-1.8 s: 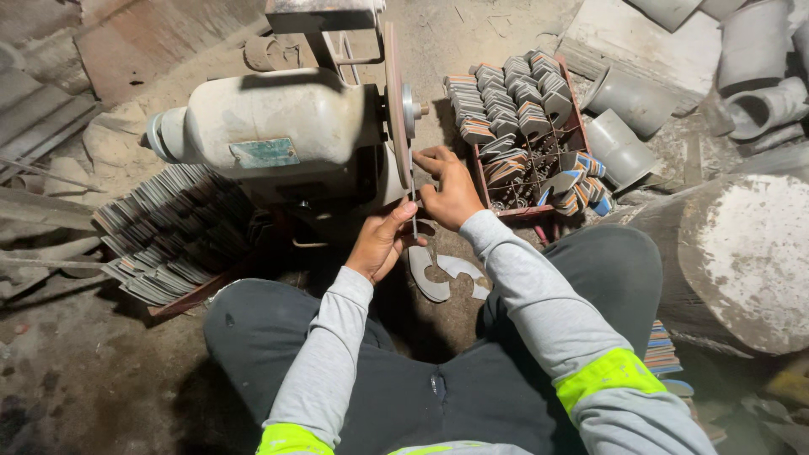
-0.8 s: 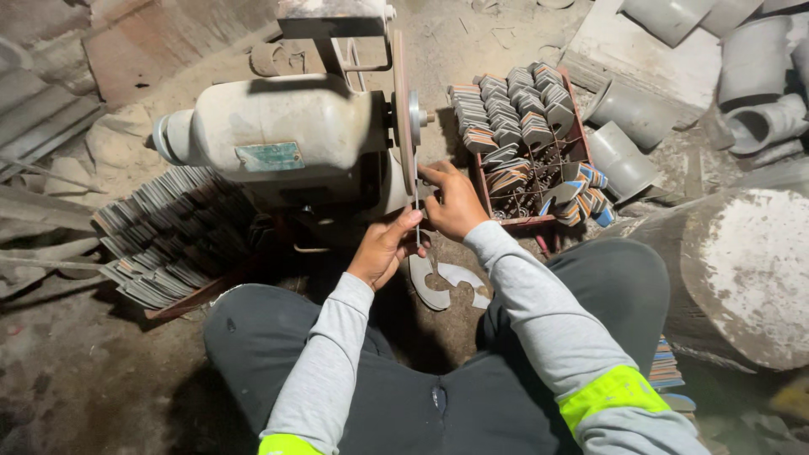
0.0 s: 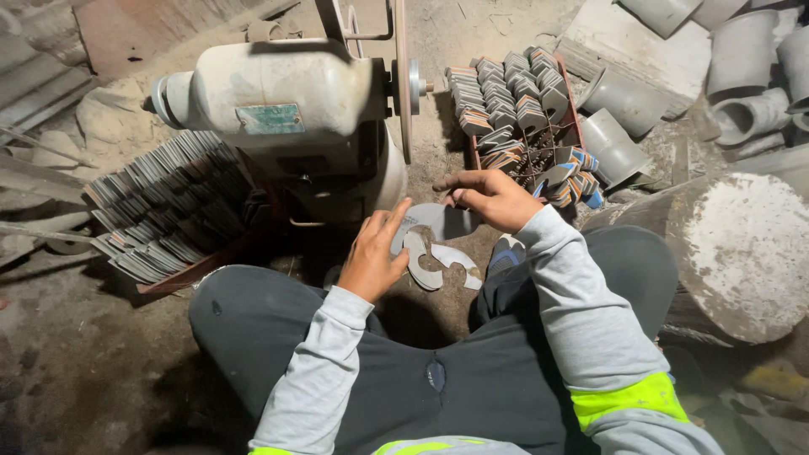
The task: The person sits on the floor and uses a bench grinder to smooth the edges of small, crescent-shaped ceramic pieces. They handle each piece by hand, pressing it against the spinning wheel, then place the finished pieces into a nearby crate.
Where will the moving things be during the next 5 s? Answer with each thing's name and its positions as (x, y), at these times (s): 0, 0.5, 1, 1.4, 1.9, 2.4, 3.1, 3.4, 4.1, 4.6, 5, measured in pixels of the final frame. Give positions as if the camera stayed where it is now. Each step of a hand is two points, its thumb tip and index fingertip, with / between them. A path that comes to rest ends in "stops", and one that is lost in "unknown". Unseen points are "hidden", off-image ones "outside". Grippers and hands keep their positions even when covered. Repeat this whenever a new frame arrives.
gray crescent-shaped ceramic piece: (430, 217) (430, 233) (449, 187) (437, 159) (423, 161) (424, 164) (416, 167) (425, 199) (415, 181) (422, 184) (413, 164)
left hand: (406, 249)/(407, 196) (429, 253)/(433, 229) (439, 233)/(439, 209) (434, 204)/(429, 177) (426, 186)/(419, 166) (424, 197)/(419, 173) (421, 206)/(425, 186) (421, 257)/(415, 227) (423, 225)/(423, 202) (424, 239)/(416, 211) (419, 189)/(416, 200)
right hand: (454, 196)/(435, 188) (457, 219)/(448, 205) (464, 173)/(464, 137) (442, 155)/(439, 146) (432, 151)/(427, 137) (434, 157)/(433, 134) (432, 165)/(418, 135) (449, 208)/(430, 185) (430, 181)/(417, 149) (440, 203)/(428, 170) (428, 162)/(416, 128)

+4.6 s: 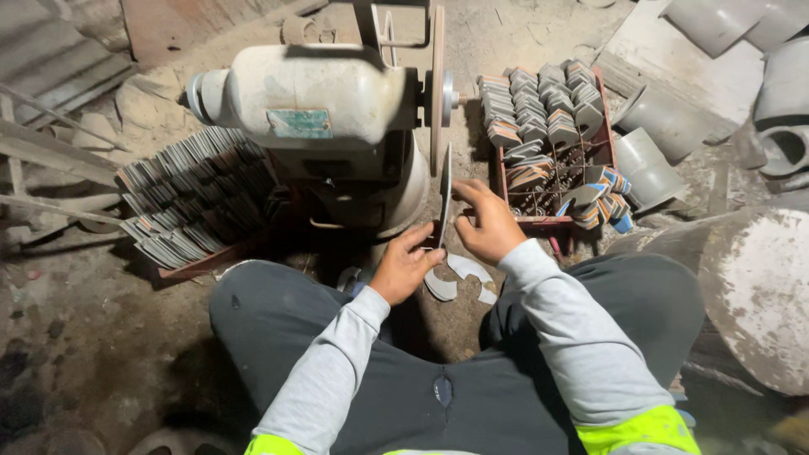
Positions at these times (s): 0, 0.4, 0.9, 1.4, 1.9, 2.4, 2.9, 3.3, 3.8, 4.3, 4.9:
gray crescent-shaped ceramic piece: (445, 197) (437, 175) (444, 213) (444, 184) (437, 181) (454, 233) (447, 194) (435, 180) (429, 223) (438, 199) (431, 221)
left hand: (443, 252)/(437, 223) (441, 201)/(437, 211) (439, 273)/(433, 240) (441, 234)/(436, 208) (433, 214)/(431, 196) (481, 290)/(462, 260) (451, 248)/(445, 206) (441, 211)/(444, 188) (433, 269)/(410, 220) (449, 237)/(445, 208) (427, 262)/(409, 214)
right hand: (462, 219)/(453, 184) (453, 175)/(444, 140) (470, 236)/(448, 204) (458, 202)/(448, 168) (449, 189)/(443, 147) (482, 256)/(473, 218) (455, 198)/(463, 167) (452, 179)/(444, 142) (473, 240)/(452, 213) (451, 200)/(447, 164) (477, 236)/(462, 210)

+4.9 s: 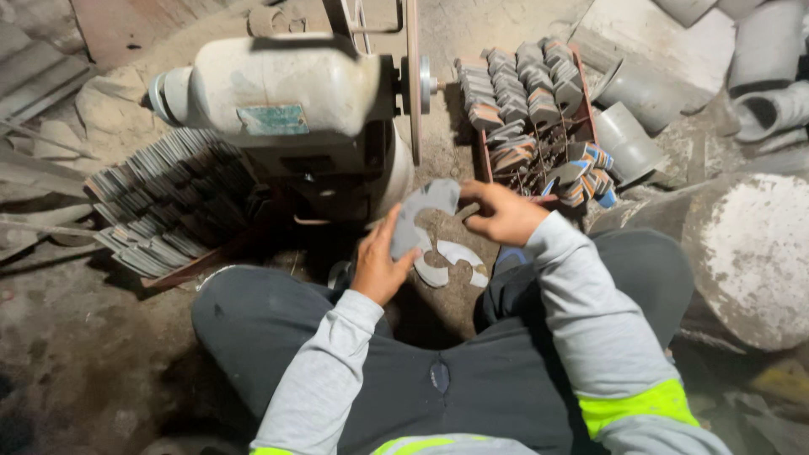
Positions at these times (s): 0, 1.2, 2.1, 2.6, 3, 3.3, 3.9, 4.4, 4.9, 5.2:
gray crescent-shaped ceramic piece: (418, 210) (433, 211) (447, 188) (421, 165) (423, 211) (457, 223) (461, 239) (465, 252) stops
gray crescent-shaped ceramic piece: (426, 269) (426, 269) (426, 269) (426, 269) (426, 269) (426, 269) (426, 269) (426, 269) (401, 211) (400, 213)
left hand: (417, 251)/(396, 203) (406, 254)/(404, 199) (453, 247)/(444, 217) (427, 202)/(431, 178) (424, 264)/(426, 234) (439, 279)/(429, 229) (424, 278)/(413, 242) (424, 278)/(416, 245) (423, 268)/(411, 237) (413, 255)/(403, 224)
right hand: (466, 221)/(449, 196) (492, 210)/(454, 181) (457, 196)/(461, 188) (437, 155)/(423, 122) (456, 216)/(433, 179) (448, 215)/(458, 187) (450, 240)/(448, 235) (425, 276)/(422, 250) (417, 263)/(418, 244) (422, 233)/(421, 232)

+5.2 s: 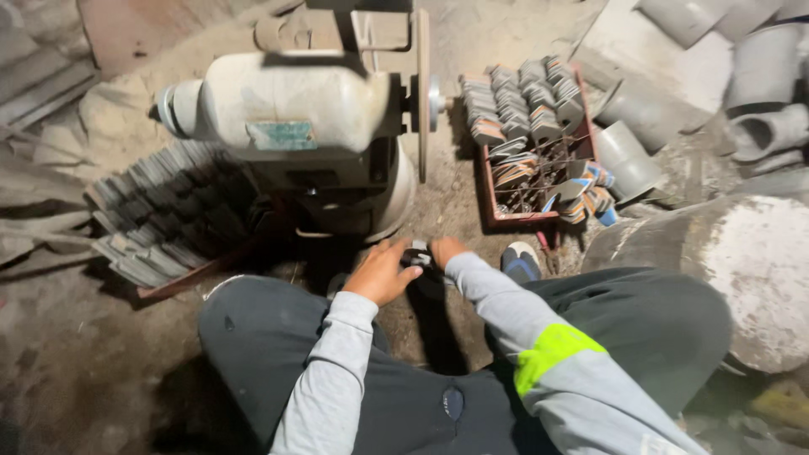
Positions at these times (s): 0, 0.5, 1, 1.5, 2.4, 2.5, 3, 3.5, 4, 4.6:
gray crescent-shaped ceramic piece: (421, 253) (477, 236) (446, 174) (455, 223) (442, 178) (446, 193) (455, 208) (438, 164) (465, 254) (465, 251)
left hand: (417, 272)/(406, 240) (441, 261)/(451, 245) (427, 207)/(433, 199) (425, 262)/(410, 227) (426, 216)/(435, 215) (430, 235)/(437, 232) (435, 256)/(426, 222) (424, 206)/(427, 204) (442, 288)/(442, 274) (455, 280)/(432, 216)
right hand: (425, 249)/(424, 247) (469, 193)/(466, 163) (441, 174)/(429, 142) (468, 224)/(448, 197) (437, 182)/(427, 143) (441, 198)/(429, 155) (459, 215)/(443, 178) (436, 173)/(428, 136) (465, 279)/(452, 224) (468, 209)/(464, 188)

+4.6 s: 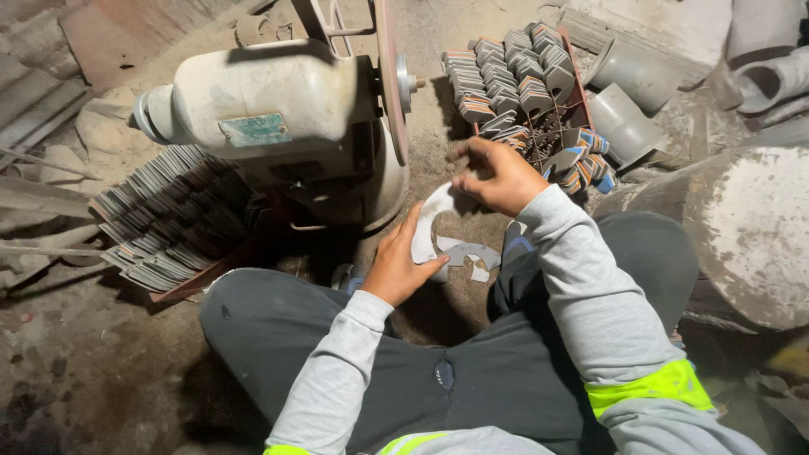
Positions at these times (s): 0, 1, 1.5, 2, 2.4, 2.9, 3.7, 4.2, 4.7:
gray crescent-shaped ceramic piece: (427, 217) (420, 216) (417, 183) (416, 199) (423, 221) (434, 176) (412, 171) (439, 194) (408, 160)
left hand: (449, 257)/(421, 195) (440, 269)/(408, 217) (435, 235)/(433, 211) (437, 252)/(426, 210) (426, 250)/(411, 191) (437, 233)/(428, 212) (427, 221)/(429, 205) (418, 243)/(404, 209) (414, 189)/(422, 185)
right hand: (456, 185)/(452, 164) (459, 209)/(430, 193) (433, 185)/(423, 152) (447, 195)/(416, 170) (448, 216)/(439, 190) (433, 183)/(452, 164) (434, 177)/(413, 138) (482, 188)/(452, 168) (423, 155)/(410, 116)

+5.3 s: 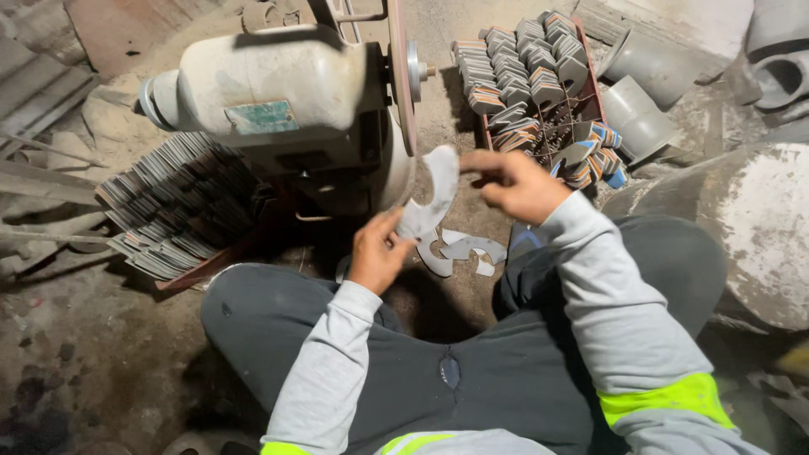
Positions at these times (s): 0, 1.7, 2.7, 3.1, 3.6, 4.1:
gray crescent-shaped ceramic piece: (474, 245) hidden (438, 227) (420, 217) (431, 226) (470, 198)
gray crescent-shaped ceramic piece: (436, 196) hidden (436, 223) (417, 212) (428, 222) (470, 195)
white crescent-shaped ceramic piece: (455, 236) hidden (438, 230) (420, 219) (431, 228) (469, 199)
left hand: (413, 240)/(401, 209) (441, 231)/(444, 229) (406, 199)/(411, 185) (390, 195)/(402, 185) (420, 204)/(429, 185) (447, 233)/(432, 186)

